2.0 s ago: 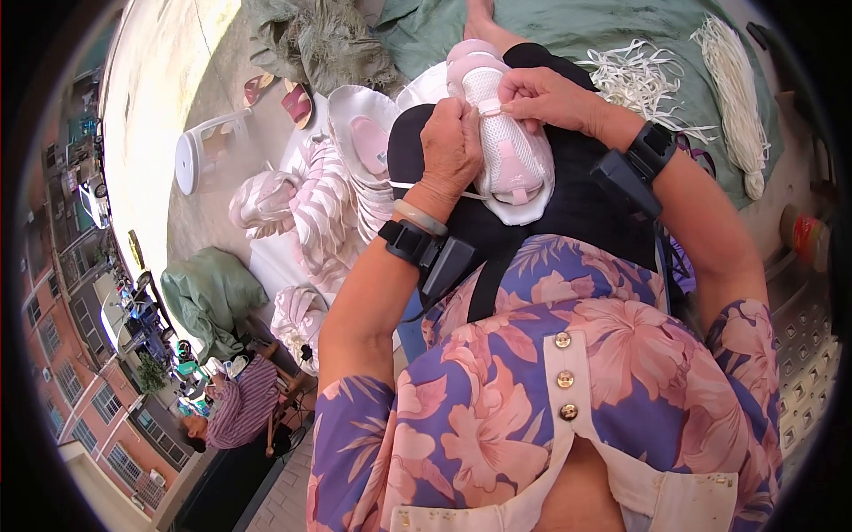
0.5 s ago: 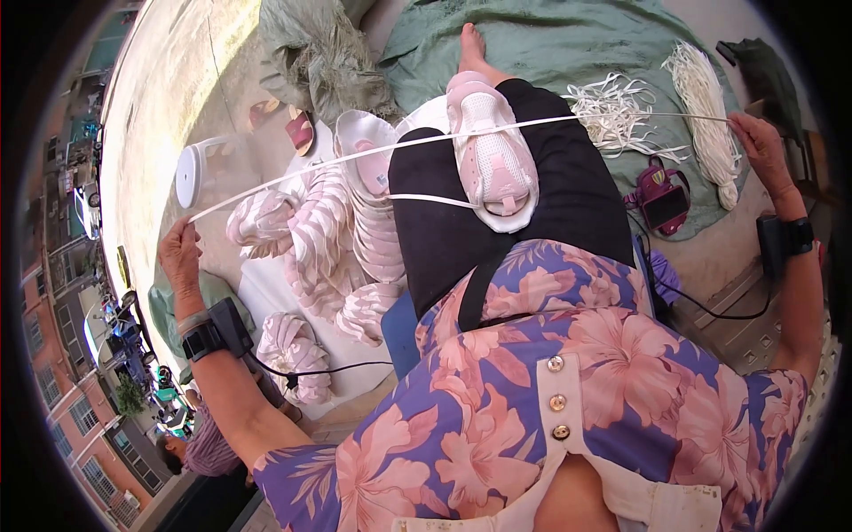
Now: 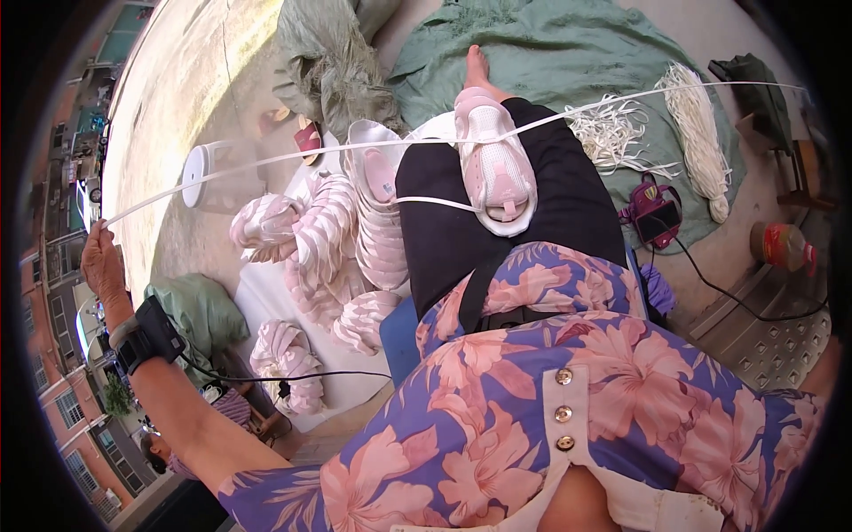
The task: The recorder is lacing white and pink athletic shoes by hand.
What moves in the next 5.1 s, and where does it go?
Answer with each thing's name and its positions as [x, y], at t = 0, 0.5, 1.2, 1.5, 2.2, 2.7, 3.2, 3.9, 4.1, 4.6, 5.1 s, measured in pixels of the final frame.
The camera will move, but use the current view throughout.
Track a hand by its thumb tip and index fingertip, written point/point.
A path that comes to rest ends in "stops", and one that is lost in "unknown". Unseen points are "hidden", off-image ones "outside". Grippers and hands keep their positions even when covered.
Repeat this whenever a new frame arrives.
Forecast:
white and pink shoe upper: [494, 162] [499, 169] [519, 171] [497, 153] [496, 155] [503, 154] [501, 155] [494, 157] [489, 156] [486, 163] [479, 160]
white shoelace: [482, 140] [502, 135] [522, 71] [489, 98] [493, 141] [499, 143] [498, 143] [505, 133] [497, 129] [456, 150] [480, 147]

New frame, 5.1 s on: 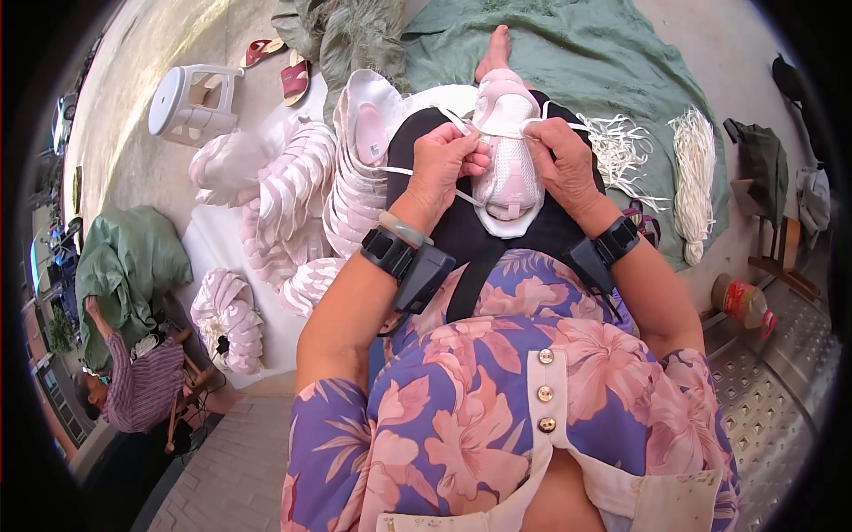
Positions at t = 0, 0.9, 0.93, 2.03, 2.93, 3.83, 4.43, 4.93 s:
white and pink shoe upper: [506, 152] [508, 151] [508, 153] [515, 136] [509, 132] [516, 157] stops
white shoelace: [501, 134] [499, 130] [497, 131] [525, 126] hidden [515, 138] [514, 143] [509, 137]
left hand: [474, 134]/[477, 138] [491, 127]/[481, 131] [491, 127]/[481, 130] [522, 159]/[514, 144] [522, 150]/[515, 141] [483, 150]/[478, 108] [489, 108]/[474, 80] [442, 99]/[446, 81]
right hand: [534, 143]/[533, 132] [511, 160]/[508, 133] [511, 161]/[508, 133] [531, 145]/[523, 128] [527, 137]/[530, 128] [648, 243]/[654, 241] [582, 185]/[585, 167] [548, 187]/[549, 179]

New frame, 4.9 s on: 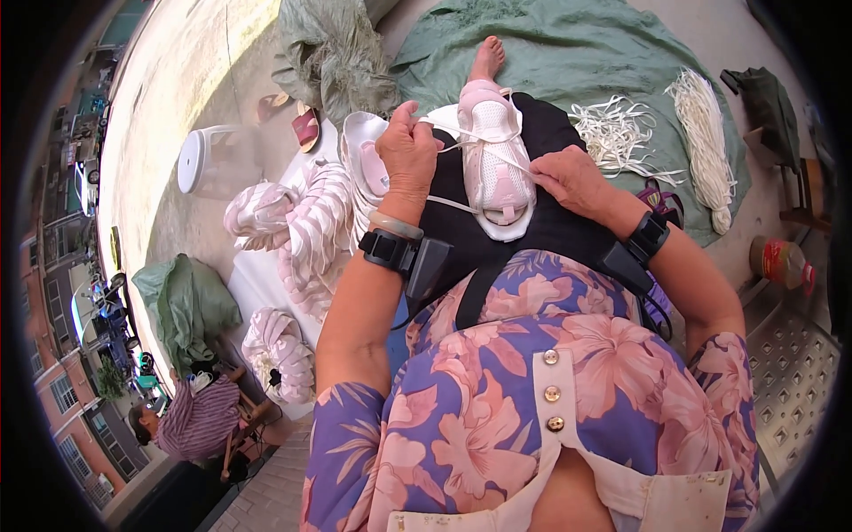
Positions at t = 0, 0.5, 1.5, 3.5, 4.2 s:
white shoelace: [490, 144] [498, 153] [490, 156] [515, 138] [495, 151]
left hand: [422, 124]/[422, 107] [473, 149]/[472, 141] [476, 148]/[460, 129] [503, 152]/[501, 147] [448, 196]/[438, 205]
right hand: [539, 182]/[538, 174] [639, 258]/[639, 251] [524, 187]/[536, 151] [523, 157]/[511, 146] [522, 168]/[518, 128]

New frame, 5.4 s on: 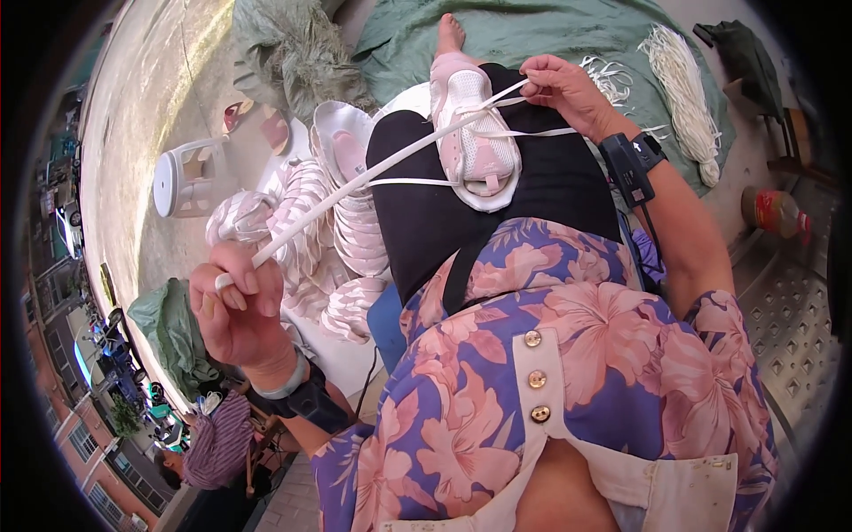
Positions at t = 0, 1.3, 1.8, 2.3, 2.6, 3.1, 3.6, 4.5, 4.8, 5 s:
white and pink shoe upper: [474, 133] [474, 132] [474, 141] [465, 139] [465, 127] [260, 284] [227, 330] [388, 155] [346, 197] [412, 150]
white shoelace: [471, 117] [471, 120] [467, 134] [463, 126] [471, 138] [424, 151] [408, 149] [398, 129] [378, 163] [427, 131]
left hand: [209, 302]/[232, 309] [164, 347]/[159, 330] unknown
right hand: [526, 76]/[518, 75] [530, 131]/[531, 131] [485, 118]/[471, 106] [481, 118]/[483, 106] [493, 136]/[496, 123] [498, 131]/[501, 126] [504, 112]/[514, 114] [476, 76]/[461, 73] [689, 60]/[665, 44] [701, 93]/[700, 97]

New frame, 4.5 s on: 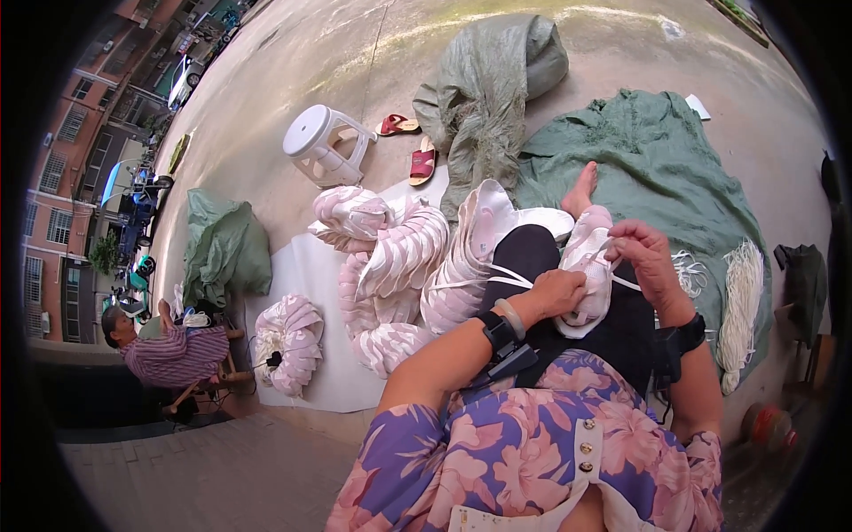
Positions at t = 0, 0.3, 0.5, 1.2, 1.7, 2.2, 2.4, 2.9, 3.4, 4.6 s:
white and pink shoe upper: [587, 269] [570, 278] [584, 270] [610, 273] [496, 288] [389, 334] [389, 334] [385, 310] [397, 303] [473, 294]
white shoelace: [595, 257] [589, 272] [594, 263] [594, 265] [467, 296] stops
left hand: [586, 291]/[580, 289] [596, 286]/[588, 285] [580, 286]/[570, 287] [536, 263]/[530, 266] [616, 304]/[622, 297] [274, 496]/[318, 529] [260, 468]/[297, 505] [291, 421]/[358, 466] [295, 424]/[418, 476] outside/[764, 453]
right hand: [625, 241]/[616, 232] [750, 287]/[741, 271] [749, 312]/[748, 314] [615, 275]/[614, 269] [626, 278]/[625, 271] [611, 275]/[609, 269] [631, 279]/[632, 273] [627, 280]/[629, 283] [627, 275]/[628, 283] [622, 278]/[622, 282]

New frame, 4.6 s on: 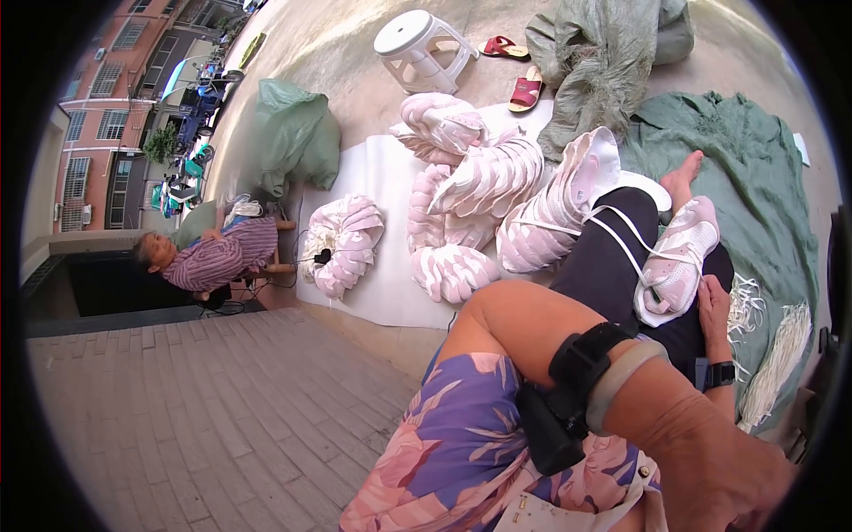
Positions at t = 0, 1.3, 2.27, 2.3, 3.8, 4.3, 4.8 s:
white and pink shoe upper: [678, 261] [679, 272] [496, 240] [490, 238] [406, 197] [537, 220] [512, 226]
white shoelace: [663, 257] [673, 258] [681, 262] [680, 261] [684, 261] [665, 273] [665, 273]

